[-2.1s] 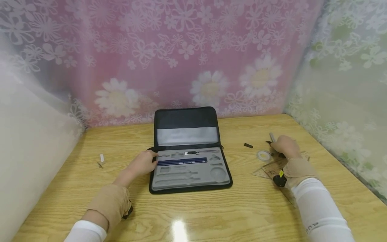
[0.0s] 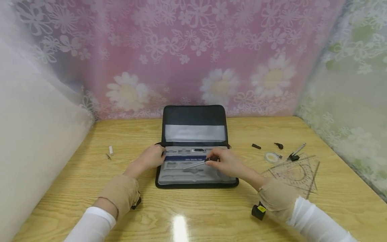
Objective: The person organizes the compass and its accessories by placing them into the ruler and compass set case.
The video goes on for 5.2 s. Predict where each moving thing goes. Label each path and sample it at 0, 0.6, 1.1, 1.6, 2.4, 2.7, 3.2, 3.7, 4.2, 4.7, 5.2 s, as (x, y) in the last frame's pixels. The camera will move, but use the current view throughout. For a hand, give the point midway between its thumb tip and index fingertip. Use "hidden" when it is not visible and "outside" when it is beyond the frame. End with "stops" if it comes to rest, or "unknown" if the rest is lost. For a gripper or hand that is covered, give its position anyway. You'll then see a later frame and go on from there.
silver compass with black head: (200, 163) (183, 168) (185, 170) stops
left hand: (170, 154) (170, 155) (179, 159) (184, 170) stops
right hand: (209, 161) (194, 168) (194, 170) (195, 170) (196, 171) (197, 172) (197, 172) (199, 171) (243, 144) (294, 149) (294, 156)

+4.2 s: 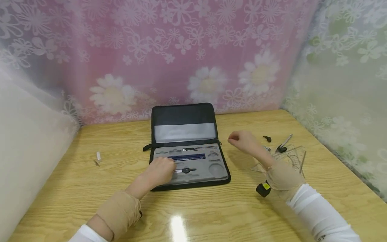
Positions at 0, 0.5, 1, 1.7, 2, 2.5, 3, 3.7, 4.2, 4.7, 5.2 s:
longer silver compass with black head: (284, 143) (284, 143) (280, 149) (286, 137) (282, 133) (247, 130) (213, 145) (185, 175) (178, 177) stops
left hand: (175, 170) (175, 171) (175, 171) (174, 171) (174, 171) (175, 170) (172, 171) (172, 176) (169, 179) (167, 179) (165, 178)
right hand: (233, 140) (282, 141) (282, 148) (291, 143) (284, 138) (254, 134) (225, 149) (199, 174) (189, 176) (187, 177) (191, 178)

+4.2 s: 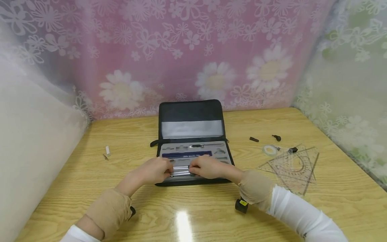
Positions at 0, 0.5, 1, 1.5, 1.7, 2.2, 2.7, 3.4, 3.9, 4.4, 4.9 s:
right hand: (195, 172) (193, 173) (197, 174) (196, 175) (196, 174) (196, 174) (197, 175) (236, 148) (258, 136) (255, 137) (256, 140)

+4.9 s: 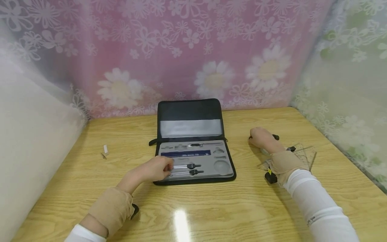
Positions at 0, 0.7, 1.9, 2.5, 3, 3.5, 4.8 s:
small black rectangular lead case: (251, 138) (241, 138) (182, 159) stops
left hand: (175, 172) (175, 172) (173, 173) (173, 173) (174, 173) (182, 158) (182, 163)
right hand: (255, 140) (241, 140) (185, 160) (183, 160) (185, 160) (186, 159) (191, 161)

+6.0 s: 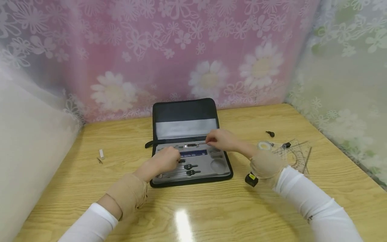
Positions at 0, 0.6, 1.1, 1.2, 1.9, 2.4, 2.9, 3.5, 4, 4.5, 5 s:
small metal nib attachment with black tip: (270, 144) (270, 144) (270, 144) (270, 144) (243, 138) (224, 148) (217, 157) stops
left hand: (179, 160) (181, 162) (182, 162) (182, 162) (182, 162) (183, 163) (183, 162) (184, 161) (214, 157) stops
right hand: (211, 143) (264, 133) (275, 142) (275, 141) (247, 140) (229, 149) (221, 157) (221, 155) (223, 155) (223, 155) (226, 156)

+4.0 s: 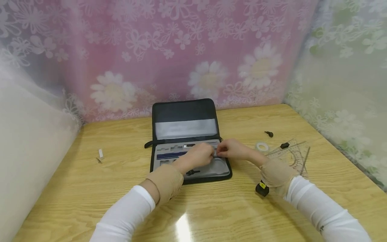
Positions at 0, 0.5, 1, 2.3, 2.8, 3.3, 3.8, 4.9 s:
black angled pen attachment: (269, 134) (269, 134) (269, 134) hidden (261, 136) (255, 135) (240, 137) (213, 149)
left hand: (214, 157) (214, 156) (216, 157) (207, 166) stops
right hand: (222, 154) (222, 154) (225, 155) (270, 134) (269, 138) (257, 138) (243, 139) (216, 150)

